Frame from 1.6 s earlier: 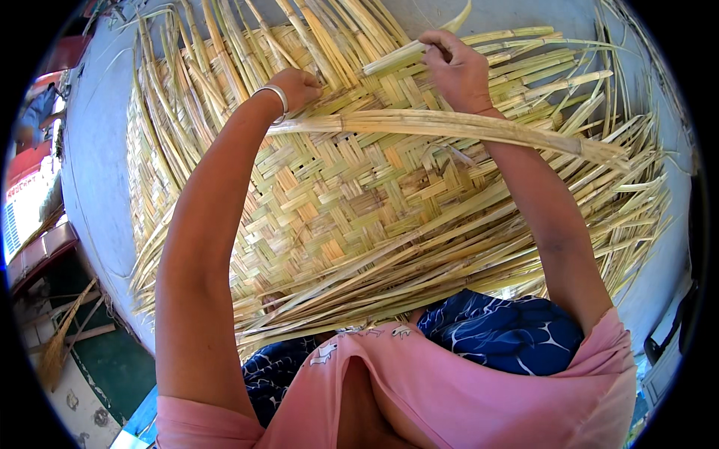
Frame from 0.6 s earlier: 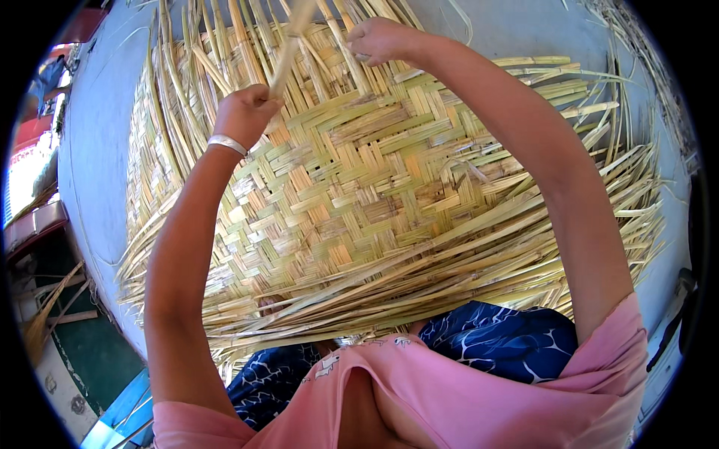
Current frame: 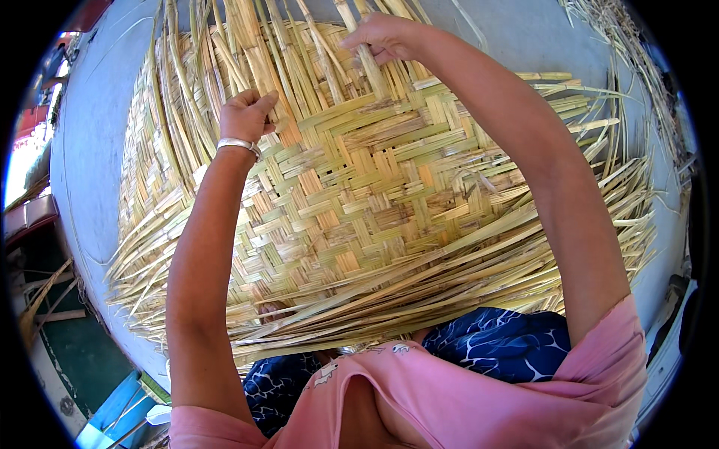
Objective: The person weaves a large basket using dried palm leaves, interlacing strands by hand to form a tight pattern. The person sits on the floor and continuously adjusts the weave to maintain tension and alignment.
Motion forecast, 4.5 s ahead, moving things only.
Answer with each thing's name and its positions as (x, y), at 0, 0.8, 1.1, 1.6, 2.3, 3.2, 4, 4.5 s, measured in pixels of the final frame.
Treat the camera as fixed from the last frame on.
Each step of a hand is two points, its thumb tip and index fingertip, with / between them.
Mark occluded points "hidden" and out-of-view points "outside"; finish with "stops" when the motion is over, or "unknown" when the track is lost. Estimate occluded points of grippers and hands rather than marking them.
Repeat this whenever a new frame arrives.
wide tan palm strip: (250, 43) (254, 42) (253, 39) (275, 52) stops
wide split-ended palm strip: hidden hidden hidden (439, 29) (473, 45) (468, 51) (460, 61) (437, 69)
left hand: (276, 92)/(272, 105) (281, 93)/(278, 104) (282, 92)/(279, 98) (328, 99)/(323, 94) (310, 90)/(308, 81) (328, 143)/(313, 111) (346, 116)/(332, 101) (387, 94)/(364, 96)
right hand: (338, 42)/(348, 44) (330, 51)/(338, 59) (323, 48)/(333, 70) (331, 72)/(333, 67) (393, 55)/(411, 53) (408, 73)/(420, 69) (455, 71)/(448, 60) (467, 123)/(462, 110)

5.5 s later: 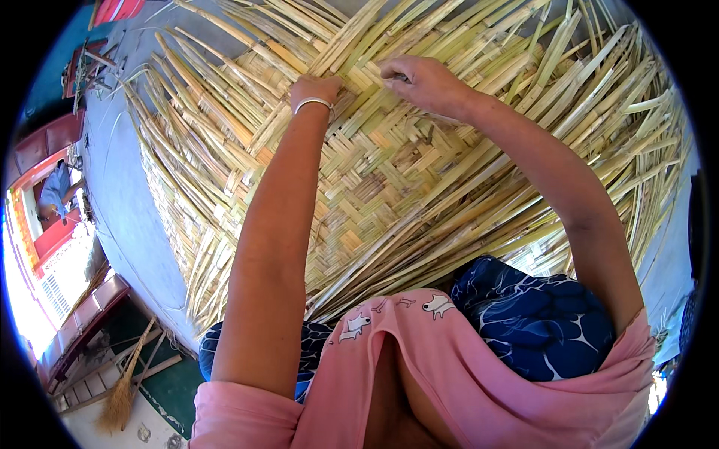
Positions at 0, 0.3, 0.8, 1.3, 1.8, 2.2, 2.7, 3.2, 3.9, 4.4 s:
wide split-ended palm strip: (351, 34) (347, 35) (349, 33) (349, 33) (349, 33) (349, 33) (349, 33) (349, 33) (357, 16) (386, 15)
left hand: (336, 80)/(319, 85) (340, 80)/(320, 85) (351, 80)/(314, 79) (367, 82)/(330, 82) (367, 86)/(328, 82) (390, 75)/(330, 72) (389, 81)/(332, 68) (396, 82)/(333, 69) (352, 37)/(309, 26) (357, 17)/(348, 30)
right hand: (391, 82)/(390, 74) (396, 81)/(391, 73) (397, 79)/(380, 70) (393, 72)/(376, 69) (394, 67)/(376, 60) (411, 56)/(398, 52) (419, 60)/(404, 56) (416, 62)/(401, 62) (413, 38)/(402, 29) (414, 16)/(408, 22)

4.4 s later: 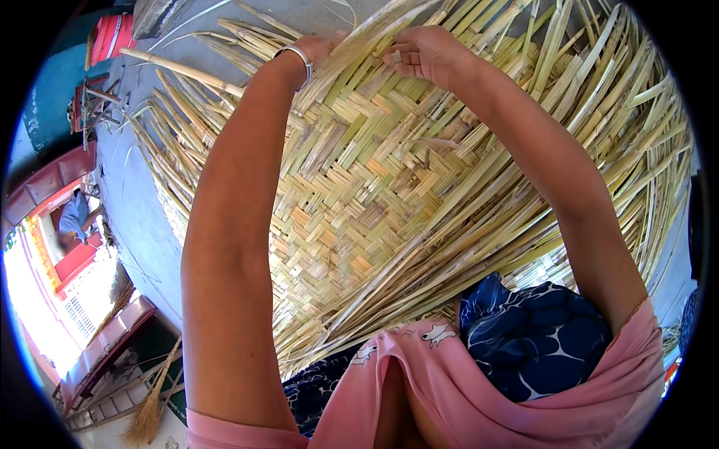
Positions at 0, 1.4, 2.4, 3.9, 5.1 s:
wide split-ended palm strip: (371, 31) (458, 82) (454, 51) (458, 65) (450, 72)
green palm strip: hidden outside outside (314, 23) outside
thin curling yellow palm strip: hidden (290, 6) (349, 16) (349, 9) (300, 18)
left hand: (340, 40)/(336, 53) (323, 63)/(321, 71) (339, 69)/(344, 67) (327, 70)/(314, 73) (332, 80)/(332, 73)
right hand: (395, 33)/(390, 39) (300, 36)/(298, 18) (353, 27)/(342, 19) (332, 35)/(332, 23) (311, 39)/(300, 39)

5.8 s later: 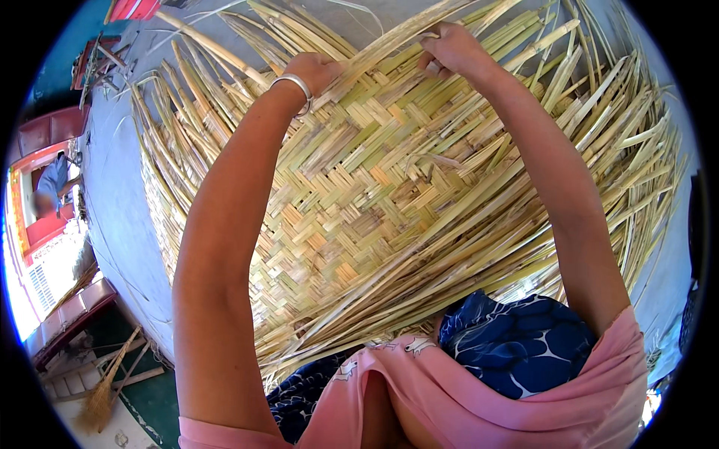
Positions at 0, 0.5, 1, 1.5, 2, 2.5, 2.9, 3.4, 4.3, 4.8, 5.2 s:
wide split-ended palm strip: (399, 37) (455, 83) (461, 106) (452, 91) (443, 61) (439, 58) (442, 49) (389, 53) (386, 55) (380, 60) (375, 63)
thin curling yellow palm strip: (355, 26) (370, 32) hidden hidden hidden hidden hidden hidden hidden hidden hidden
left hand: (343, 64)/(335, 70) (347, 88)/(335, 80) (321, 72)/(306, 87) (306, 73)/(315, 82) (334, 82)/(336, 84) (325, 83)/(322, 86) (340, 69)/(339, 77) (336, 71)/(330, 74) (340, 63)/(338, 75) (346, 70)/(339, 78) (343, 64)/(336, 78)
right hand: (418, 43)/(416, 42) (379, 44)/(374, 44) (322, 56)/(327, 49) (313, 68)/(313, 56) (333, 27)/(322, 26) outside outside (389, 99)/(392, 94) (389, 104)/(390, 94) (390, 100)/(394, 91) (389, 103)/(386, 98)

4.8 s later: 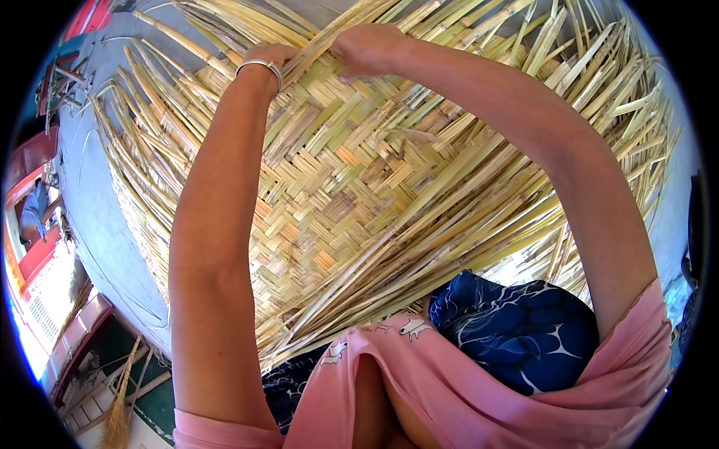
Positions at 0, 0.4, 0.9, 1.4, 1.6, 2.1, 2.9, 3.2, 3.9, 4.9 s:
wide split-ended palm strip: (337, 30) (332, 35) (320, 38) (330, 31) (330, 29) (327, 32) (324, 31) (320, 35) (321, 35) (278, 6)
left hand: (300, 46)/(293, 56) (295, 40)/(289, 56) (296, 38)/(298, 49) (291, 44)/(292, 52) (289, 41)/(291, 50) (292, 37)/(288, 51) (290, 40)/(287, 58) (289, 40)/(289, 55) (290, 42)/(285, 53) (281, 49)/(276, 50)
right hand: (351, 72)/(355, 63) (350, 75)/(347, 71) (360, 69)/(357, 64) (365, 83)/(366, 75) (365, 80)/(364, 72) (365, 84)/(365, 75) (355, 82)/(365, 70) (355, 82)/(364, 71) (322, 123)/(333, 104) (291, 14)/(281, 5)

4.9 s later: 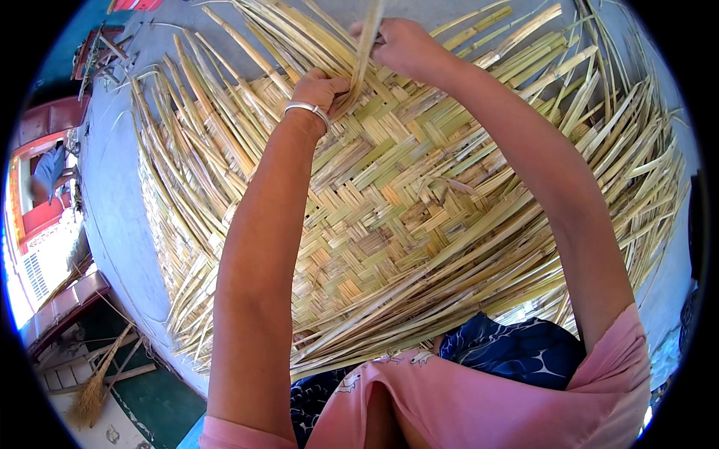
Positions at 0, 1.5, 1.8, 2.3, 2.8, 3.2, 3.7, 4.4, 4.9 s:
wide split-ended palm strip: (367, 39) (465, 60) (469, 78) (420, 81) stops
left hand: (349, 78)/(343, 77) (351, 80)/(345, 79) (351, 79)/(346, 81) (390, 129)/(341, 101) (398, 132)/(340, 99) (396, 129)/(340, 99) (398, 120)/(340, 98) (394, 128)/(338, 99) (398, 133)/(343, 99)
right hand: (368, 47)/(358, 35) (362, 78)/(354, 72) (364, 89)/(370, 73) (360, 76)/(365, 71) (361, 83)/(367, 71) (365, 86)/(371, 73) (364, 82)/(370, 72) (361, 79)/(366, 74) (364, 76)/(368, 74)

